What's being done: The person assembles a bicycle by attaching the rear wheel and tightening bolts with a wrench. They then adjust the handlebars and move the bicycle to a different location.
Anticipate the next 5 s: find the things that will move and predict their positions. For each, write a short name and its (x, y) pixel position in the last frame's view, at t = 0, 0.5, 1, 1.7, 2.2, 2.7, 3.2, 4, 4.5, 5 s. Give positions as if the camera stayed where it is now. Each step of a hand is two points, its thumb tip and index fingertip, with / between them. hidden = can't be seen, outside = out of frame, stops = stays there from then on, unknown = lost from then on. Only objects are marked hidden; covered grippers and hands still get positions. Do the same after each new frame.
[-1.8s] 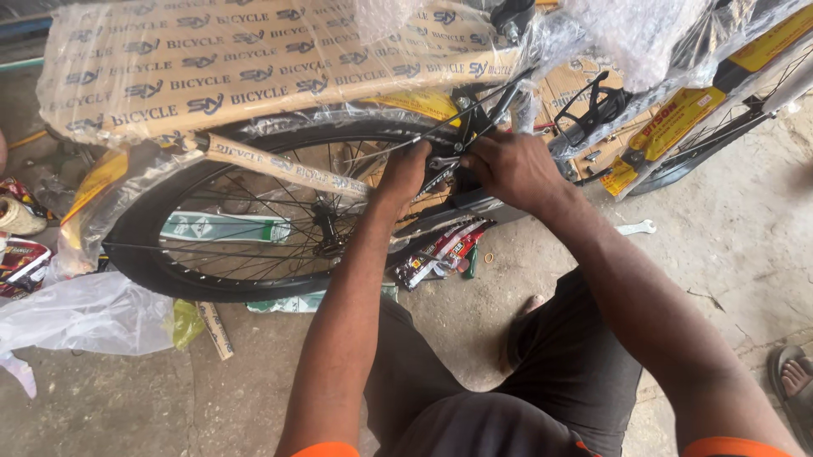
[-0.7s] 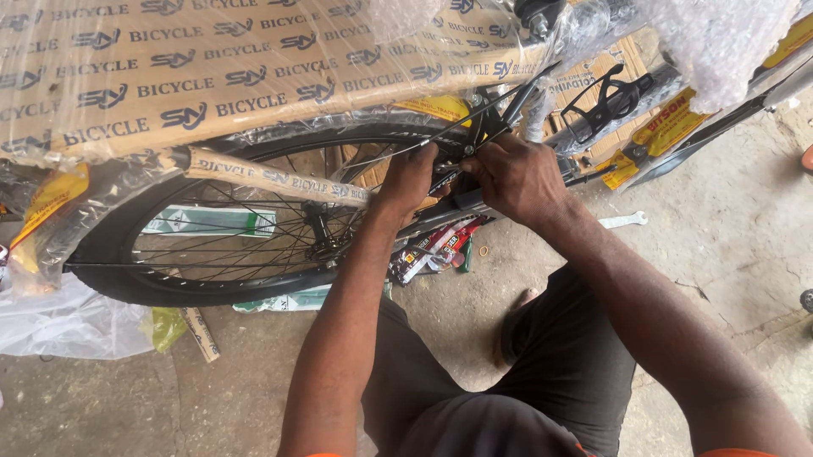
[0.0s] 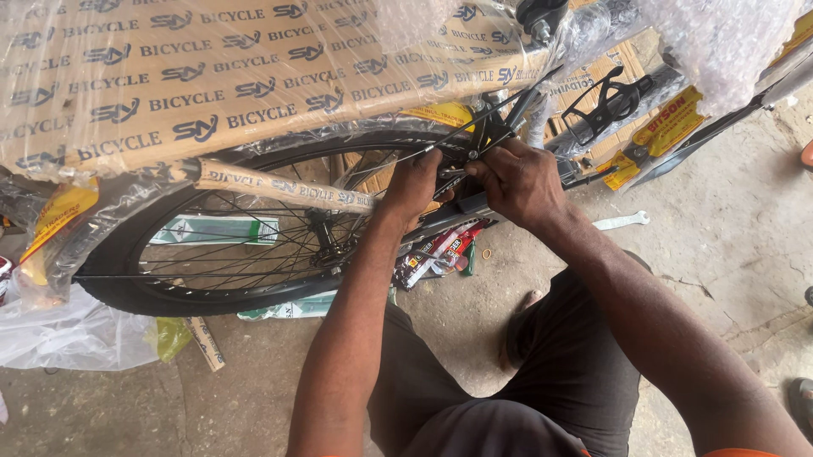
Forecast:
long green-handled screwdriver: (467, 255) (467, 255) (467, 255) (467, 255) (466, 260) (465, 265) (493, 329) (520, 256) (511, 249) (501, 228)
small silver wrench: hidden hidden hidden hidden hidden hidden hidden (577, 320) (561, 311) (533, 279)
left hand: (441, 147)/(453, 148) (438, 152)/(452, 149) (441, 146)/(453, 150) (437, 145)/(433, 162) (440, 170)/(436, 172) (442, 179)/(435, 182) (431, 180)/(429, 170) (453, 169)/(431, 154) (445, 171)/(428, 155) (422, 185)/(418, 162)
right hand: (469, 168)/(489, 172) (470, 165)/(480, 159) (472, 165)/(480, 158) (552, 161)/(537, 163) (455, 254)/(452, 244) (447, 242)/(470, 230) (495, 345)/(489, 357) (563, 320)/(561, 303) (548, 306)/(550, 288) (524, 267)/(528, 257)

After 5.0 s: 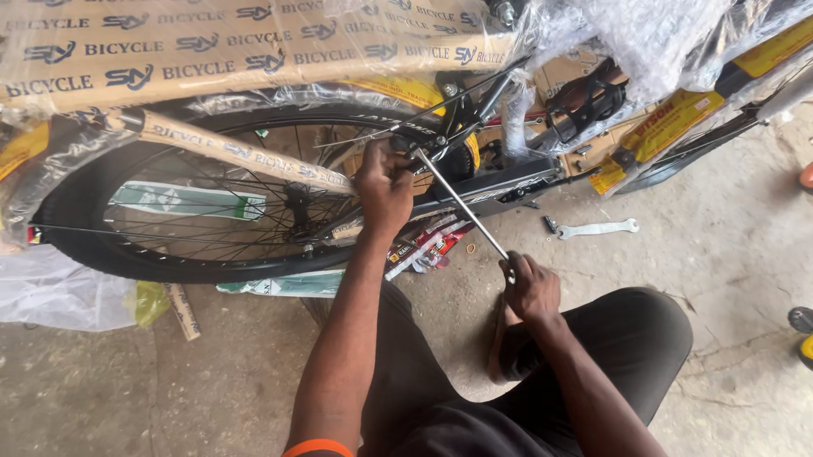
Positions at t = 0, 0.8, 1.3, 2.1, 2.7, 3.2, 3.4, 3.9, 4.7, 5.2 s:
long green-handled screwdriver: (473, 218) (463, 273) (475, 264) (453, 311) stops
small silver wrench: (511, 275) (497, 318) (522, 328) (475, 329) (463, 265) (449, 190) (435, 184) (429, 179) (494, 96) (490, 101)
left hand: (404, 171)/(400, 148) (404, 155)/(393, 146) (413, 163)/(401, 162) (423, 155)/(377, 123) (425, 156)/(405, 119) (404, 147)/(407, 138) (413, 151)/(413, 153) (409, 144)/(404, 137) (431, 157)/(418, 128) (438, 158)/(413, 121)
right hand: (503, 263)/(508, 253) (489, 320)/(487, 317) (506, 330)/(506, 331) (475, 345)/(467, 330) (480, 293)/(482, 280) (462, 192)/(445, 192) (449, 185)/(442, 193) (446, 185)/(439, 185) (504, 105)/(504, 97) (499, 96)/(497, 89)

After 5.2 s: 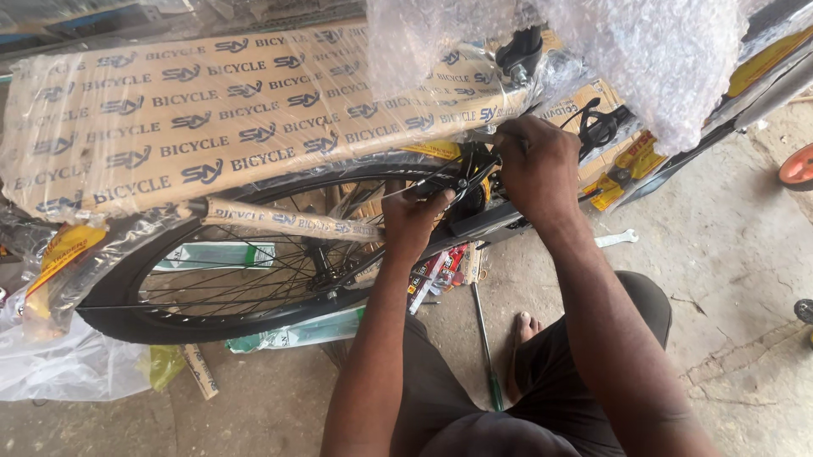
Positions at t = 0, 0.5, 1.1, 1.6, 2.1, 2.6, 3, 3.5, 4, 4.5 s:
small silver wrench: (497, 141) (537, 120) (535, 114) (534, 118) (491, 149) (539, 210) (467, 197) (455, 190) (466, 197) (477, 206)
left hand: (449, 195)/(420, 162) (453, 193)/(424, 160) (454, 192)/(428, 163) (452, 193)/(425, 164) (451, 190)/(425, 161) (447, 186)/(423, 163) (444, 184)/(420, 160) (443, 182)/(415, 155) (436, 182)/(409, 153) (436, 182)/(405, 153)
right hand: (505, 136)/(502, 129) (517, 121)/(552, 102) (518, 119)/(544, 95) (533, 123)/(541, 116) (521, 147)/(523, 153) (515, 224)/(511, 206) (467, 210)/(462, 219) (440, 201)/(442, 211) (460, 188)/(470, 186) (479, 224)/(481, 228)

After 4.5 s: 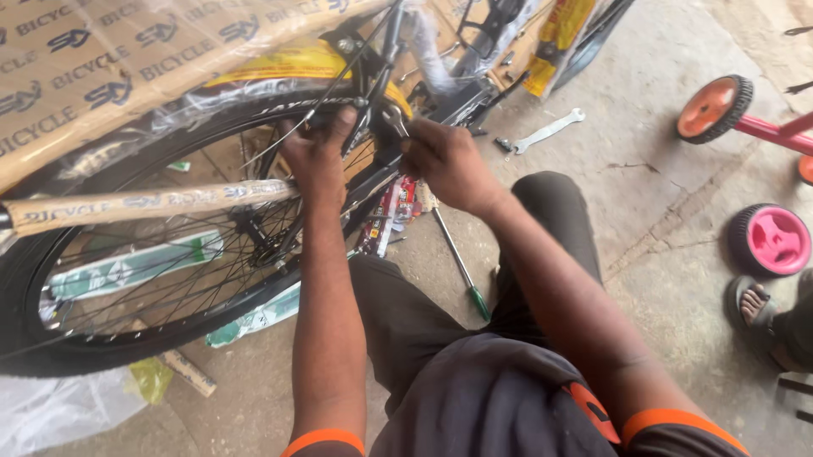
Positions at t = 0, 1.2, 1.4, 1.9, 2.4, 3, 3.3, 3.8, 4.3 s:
small silver wrench: (399, 127) (427, 146) (416, 150) (404, 130) (399, 109) (392, 82) (397, 80) (441, 63) hidden
left hand: (347, 113)/(306, 89) (349, 136)/(328, 131) (362, 121)/(353, 107) (350, 94)/(336, 105) (338, 91)/(331, 108) (351, 117)/(306, 106) (350, 115)/(325, 103) (351, 106)/(341, 99) (353, 108)/(342, 100)
right hand: (407, 146)/(411, 150) (428, 159)/(435, 152) (420, 164)/(426, 163) (401, 145)/(407, 143) (359, 87)/(358, 96) (366, 84)/(368, 103) (370, 87)/(373, 101) (393, 64)/(412, 50) outside

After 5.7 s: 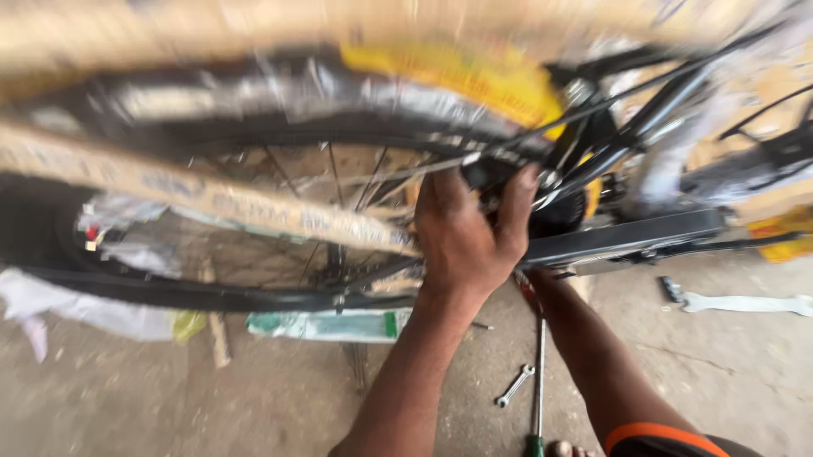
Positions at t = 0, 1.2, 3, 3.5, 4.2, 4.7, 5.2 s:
metal pliers: hidden outside hidden (627, 267) (577, 168) (568, 162) (571, 162)
red printed plastic packet: (527, 289) (520, 346) stops
left hand: (529, 174)/(482, 147) (526, 145)/(514, 132) (548, 154)/(548, 167) (561, 165)/(556, 178) (564, 161)/(564, 170) (562, 156)/(559, 168) (612, 274)/(584, 227)
right hand: (485, 247)/(489, 235) outside outside (622, 302)/(580, 273) (576, 231)/(572, 184) (535, 216)/(559, 190) (511, 214)/(528, 219)

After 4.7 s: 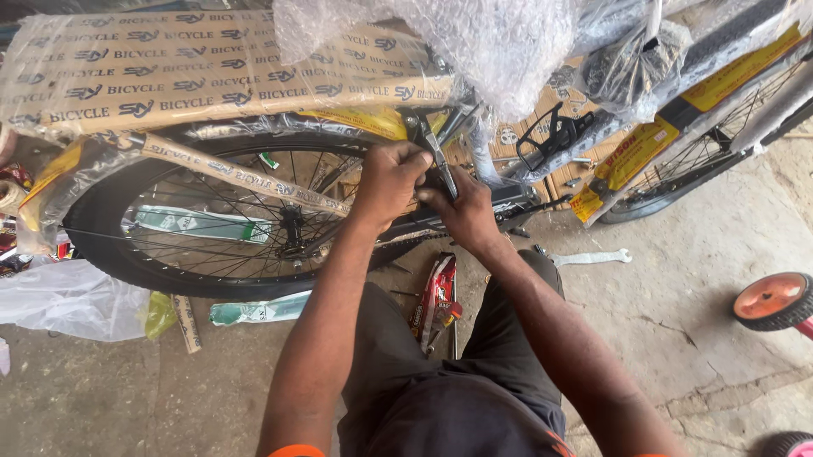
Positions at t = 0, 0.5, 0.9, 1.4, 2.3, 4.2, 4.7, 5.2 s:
metal pliers: (438, 160) (439, 160) (439, 161) (453, 174) (462, 191) (526, 274) (643, 376) outside
left hand: (429, 155)/(431, 164) (458, 220)/(450, 199) (456, 222)/(444, 206) (433, 165)/(441, 161) (432, 160)/(433, 154) (294, 141)/(282, 116) (321, 205)/(291, 188) (634, 350)/(599, 322)
right hand: (422, 195)/(437, 179) (406, 194)/(420, 198) (415, 190)/(419, 185) (446, 202)/(455, 165) (462, 198)/(448, 199) (507, 268)/(506, 284) (623, 348)/(608, 353) outside

